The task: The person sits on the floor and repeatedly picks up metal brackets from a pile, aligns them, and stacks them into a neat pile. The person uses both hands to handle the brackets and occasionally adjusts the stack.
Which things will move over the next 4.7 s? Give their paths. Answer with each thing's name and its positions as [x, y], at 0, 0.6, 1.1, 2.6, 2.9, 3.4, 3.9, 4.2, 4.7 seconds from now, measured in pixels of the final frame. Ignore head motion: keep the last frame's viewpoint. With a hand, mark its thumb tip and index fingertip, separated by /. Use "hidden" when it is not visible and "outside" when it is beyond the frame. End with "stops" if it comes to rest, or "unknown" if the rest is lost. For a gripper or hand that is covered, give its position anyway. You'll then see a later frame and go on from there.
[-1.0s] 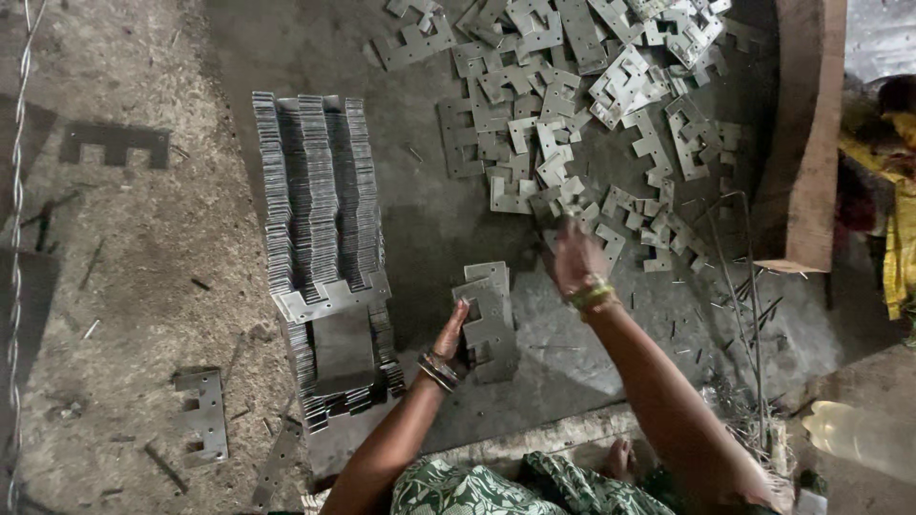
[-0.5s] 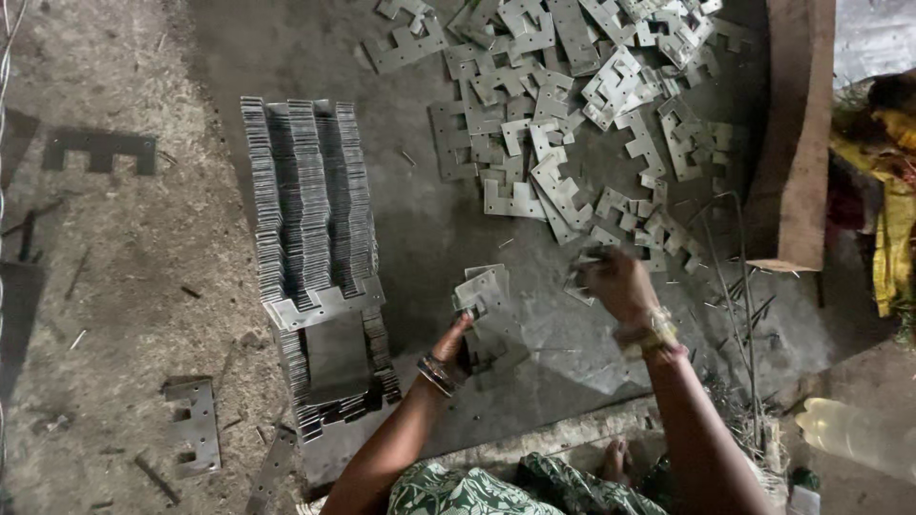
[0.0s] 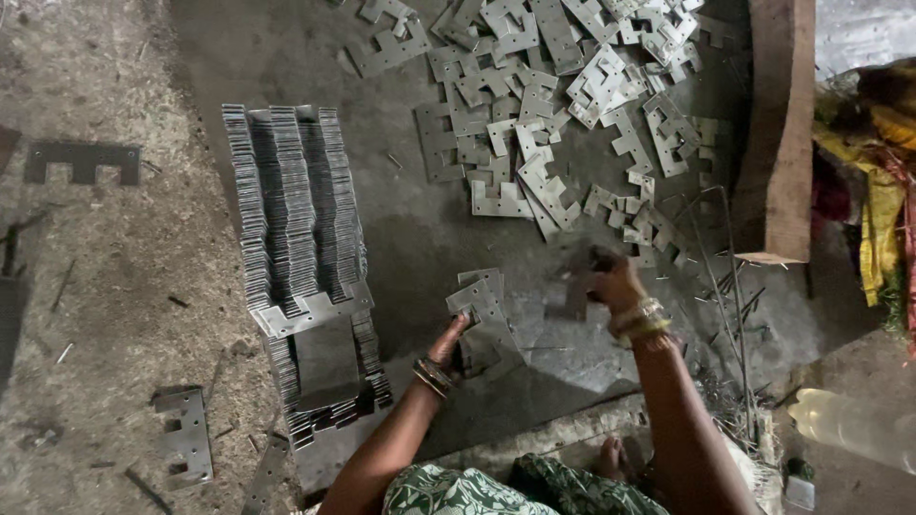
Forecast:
bunch of E-shaped metal brackets: [485, 326] [483, 328] [487, 331] [484, 327] [476, 328] [476, 341] [491, 364] [503, 374] [514, 360]
few E-shaped metal brackets: [648, 232] [613, 234] [524, 317] hidden hidden hidden hidden hidden hidden
few E-shaped metal brackets: [610, 209] [610, 209] [610, 209] [610, 209] [590, 211] [523, 372] hidden hidden hidden
left hand: [469, 304]/[492, 307] [467, 304]/[493, 303] [475, 306]/[497, 307] [460, 305]/[491, 310] [459, 308]/[486, 308] [450, 322]/[477, 317] [474, 339]/[495, 333] [490, 345]/[513, 340] [539, 366]/[526, 327]
right hand: [558, 266]/[571, 248] [611, 253]/[615, 209] [575, 284]/[584, 268] [574, 261]/[596, 223] [593, 237]/[617, 208] [525, 382]/[527, 387] [615, 332]/[607, 318] [533, 360]/[529, 293] [531, 370]/[579, 322]

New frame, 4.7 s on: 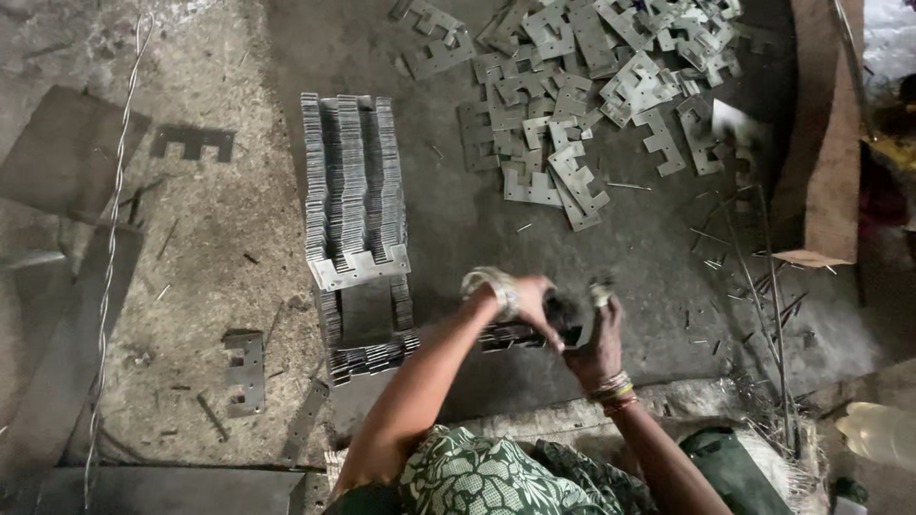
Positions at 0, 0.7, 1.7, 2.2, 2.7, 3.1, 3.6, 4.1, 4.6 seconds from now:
bunch of E-shaped metal brackets: [532, 326] [532, 314] [536, 337] [539, 324] [418, 279] [356, 286] [357, 243] [357, 244] [356, 250]
left hand: [557, 335]/[548, 302] [493, 279]/[500, 263] [514, 299]/[517, 279] [523, 320]/[514, 280] [390, 276]/[370, 233] [295, 277]/[290, 261] [306, 267]/[292, 227] [302, 253]/[301, 237] [419, 338]/[426, 277]
right hand: [547, 335]/[593, 286] [539, 349]/[560, 292] [540, 368]/[559, 310] [535, 358]/[546, 309] [427, 314]/[431, 250] [397, 310]/[362, 254] [361, 292]/[390, 218] [383, 294]/[376, 221] [728, 319]/[753, 287]

